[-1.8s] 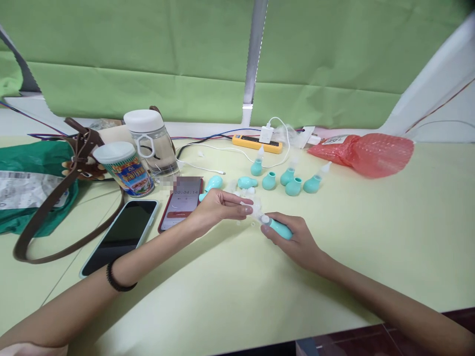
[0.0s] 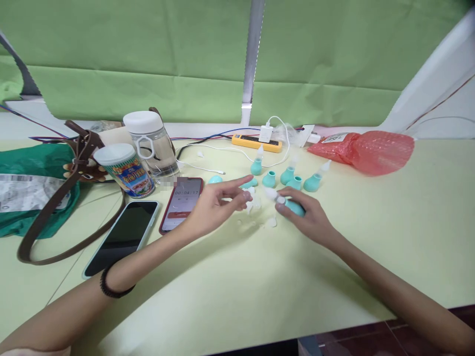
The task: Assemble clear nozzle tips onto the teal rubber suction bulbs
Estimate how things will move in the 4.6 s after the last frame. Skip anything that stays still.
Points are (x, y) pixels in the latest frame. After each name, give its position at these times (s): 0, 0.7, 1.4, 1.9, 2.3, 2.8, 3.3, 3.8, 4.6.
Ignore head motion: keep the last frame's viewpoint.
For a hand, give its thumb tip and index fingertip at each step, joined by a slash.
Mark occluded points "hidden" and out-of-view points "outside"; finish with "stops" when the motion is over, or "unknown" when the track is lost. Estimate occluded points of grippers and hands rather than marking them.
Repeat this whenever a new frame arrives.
teal rubber suction bulb: (294, 208) (280, 195) stops
translucent white nozzle tip: (270, 193) (290, 177) stops
clear plastic nozzle tube: hidden hidden hidden (244, 208) (252, 217) (268, 209) (259, 220) (260, 221) (254, 226)
left hand: (251, 197)/(254, 181) (222, 209)/(239, 204) (226, 209)/(232, 211) (235, 210)/(245, 202) (246, 219)/(252, 216) (237, 222)/(236, 228) (252, 220)/(256, 218) (257, 222)/(262, 219) (256, 237)/(260, 218)
right hand: (278, 204)/(274, 200) (286, 189)/(293, 172) (281, 226)/(268, 214) (262, 219)/(254, 203) (261, 228)/(255, 213) (267, 215)/(265, 208) (259, 226)/(256, 219) (260, 222)/(257, 220) (262, 223)/(253, 222)

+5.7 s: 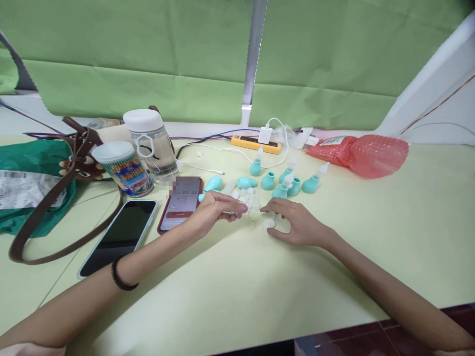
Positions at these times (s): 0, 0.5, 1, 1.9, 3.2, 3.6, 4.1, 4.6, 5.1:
teal rubber suction bulb: (294, 187) (296, 186) (297, 186) (279, 212) (266, 238) (263, 245) (280, 216) (288, 209) (287, 213)
clear plastic nozzle tube: (245, 206) (242, 208) (241, 202) (243, 207) (248, 236) (253, 223) (259, 209) (283, 189) (279, 192)
left hand: (248, 209)/(246, 211) (250, 215)/(249, 206) (247, 204)/(250, 201) (255, 221)/(249, 218) (249, 220)/(239, 244) (254, 226)/(242, 244) (244, 201)/(255, 213) (246, 201)/(258, 191) (244, 210)/(256, 203)
right hand: (270, 229)/(261, 212) (286, 199)/(282, 190) (293, 191)/(297, 181) (270, 217)/(271, 206) (253, 251)/(251, 228) (251, 259)/(246, 233) (265, 218)/(265, 211) (287, 197)/(280, 199) (285, 200)/(276, 201)

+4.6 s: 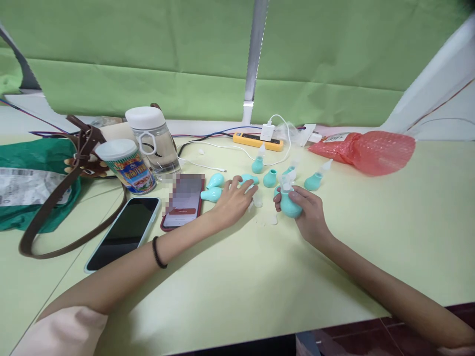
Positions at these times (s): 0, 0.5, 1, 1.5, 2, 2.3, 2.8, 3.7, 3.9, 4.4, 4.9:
teal rubber suction bulb: (291, 206) (290, 209) (285, 222) (283, 229) (282, 233) (283, 231) (284, 229) (282, 232) (283, 232) (301, 199) (300, 191)
clear plastic nozzle tube: (286, 186) (282, 189) (263, 219) (260, 221) (259, 221) (259, 221) (261, 223) (263, 225) (263, 224) (307, 181) (309, 182)
translucent white nozzle tip: hidden hidden (249, 212) (247, 214) (249, 214) (250, 214) (251, 216) (251, 218) (252, 217) (309, 170) (317, 176)
left hand: (248, 198)/(260, 188) (246, 207)/(258, 200) (251, 218)/(249, 203) (248, 220)/(248, 210) (247, 214)/(245, 213) (247, 214)/(245, 212) (251, 221)/(249, 212) (252, 223)/(250, 221) (252, 221)/(251, 220) (235, 200)/(238, 193) (226, 210)/(238, 204)
right hand: (289, 193)/(283, 196) (287, 197)/(279, 198) (270, 227)/(267, 217) (267, 230)/(264, 220) (264, 231)/(265, 223) (266, 230)/(264, 222) (265, 230)/(264, 227) (267, 231)/(263, 236) (269, 228)/(264, 233) (299, 188)/(303, 187) (305, 186)/(312, 173)

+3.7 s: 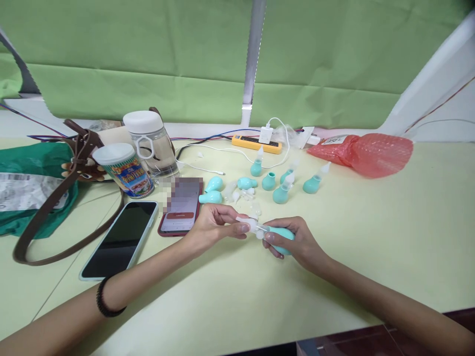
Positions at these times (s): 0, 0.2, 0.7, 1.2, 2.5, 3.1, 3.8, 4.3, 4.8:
teal rubber suction bulb: (281, 238) (281, 238) (300, 204) (299, 195) stops
clear plastic nozzle tube: (260, 230) (261, 230) (305, 186) stops
translucent white nozzle tip: (249, 223) (249, 223) (307, 175) (316, 180) (310, 180) stops
clear plastic nozzle tube: hidden hidden (254, 214) (254, 214) (254, 214) (255, 220) (255, 224) (257, 229) (257, 232)
left hand: (249, 229)/(248, 227) (250, 227)/(249, 225) (233, 205)/(236, 198) (224, 214)/(237, 208) (243, 225)/(244, 219) (248, 227)/(248, 219) (252, 229)/(251, 223) (247, 234)/(251, 228) (248, 244)/(248, 234)
right hand: (265, 237)/(261, 242) (267, 234)/(262, 239) (298, 192)/(302, 192) (304, 190)/(310, 177) (265, 215)/(259, 216) (261, 227)/(263, 213) (258, 232)/(258, 220) (260, 226)/(255, 222) (257, 227)/(254, 230)

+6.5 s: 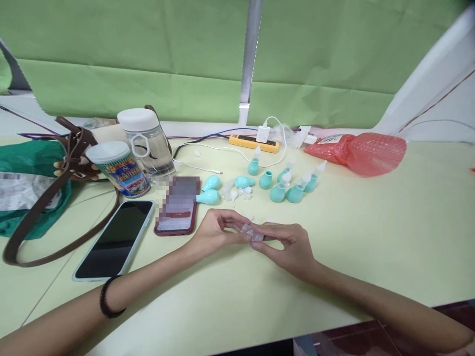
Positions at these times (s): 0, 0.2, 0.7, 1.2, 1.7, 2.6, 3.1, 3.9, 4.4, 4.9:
teal rubber suction bulb: (209, 197) (209, 197) (209, 197) (209, 197) (216, 204) (232, 219) (231, 223) (236, 232) (235, 232) (235, 227)
clear plastic nozzle tube: (253, 234) (252, 234) (254, 231) (254, 232) (257, 226) (265, 219) (256, 228) (259, 233) (257, 240) (261, 233)
left hand: (254, 239)/(252, 227) (254, 240)/(251, 227) (253, 236)/(252, 226) (255, 240)/(251, 230) (213, 203)/(222, 193) (228, 215)/(237, 208) (247, 236)/(247, 225) (252, 242)/(254, 229) (252, 248)/(254, 238) (253, 240)/(252, 231)
right hand: (254, 245)/(248, 231) (254, 244)/(247, 231) (255, 239)/(251, 227) (254, 241)/(253, 227) (257, 232)/(256, 224) (265, 227)/(267, 215) (261, 237)/(259, 228) (259, 242)/(257, 230) (265, 252)/(261, 258) (272, 238)/(271, 208)

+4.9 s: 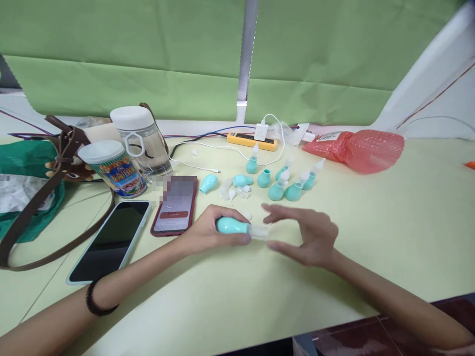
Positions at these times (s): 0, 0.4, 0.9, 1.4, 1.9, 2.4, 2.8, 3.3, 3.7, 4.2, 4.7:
teal rubber suction bulb: (232, 226) (219, 220) (229, 226) (228, 227) (228, 228) (249, 239) (309, 203) (308, 193) stops
clear plastic nozzle tube: (259, 232) (242, 214) (252, 229) (250, 231) (250, 231) (269, 223) (319, 186) (315, 180) stops
translucent white nozzle tip: (267, 220) (267, 220) (267, 223) (262, 231) (261, 231) (278, 216) (323, 178) (321, 173) stops
left hand: (251, 240)/(250, 230) (234, 214)/(237, 212) (248, 236)/(247, 228) (248, 236)/(246, 229) (247, 235)/(247, 227) (253, 241)/(257, 222) (243, 241)/(254, 223) (242, 239)/(253, 224) (235, 224)/(234, 224) (237, 229)/(240, 227) (230, 224)/(233, 223)
right hand: (270, 238)/(269, 207) (272, 225)/(261, 214) (266, 235)/(263, 221) (267, 241)/(258, 232) (263, 240)/(257, 231) (280, 216)/(274, 214) (326, 167)/(325, 180) (321, 171)/(323, 177) (327, 162)/(334, 157) (239, 202)/(232, 181) (239, 196)/(236, 185)

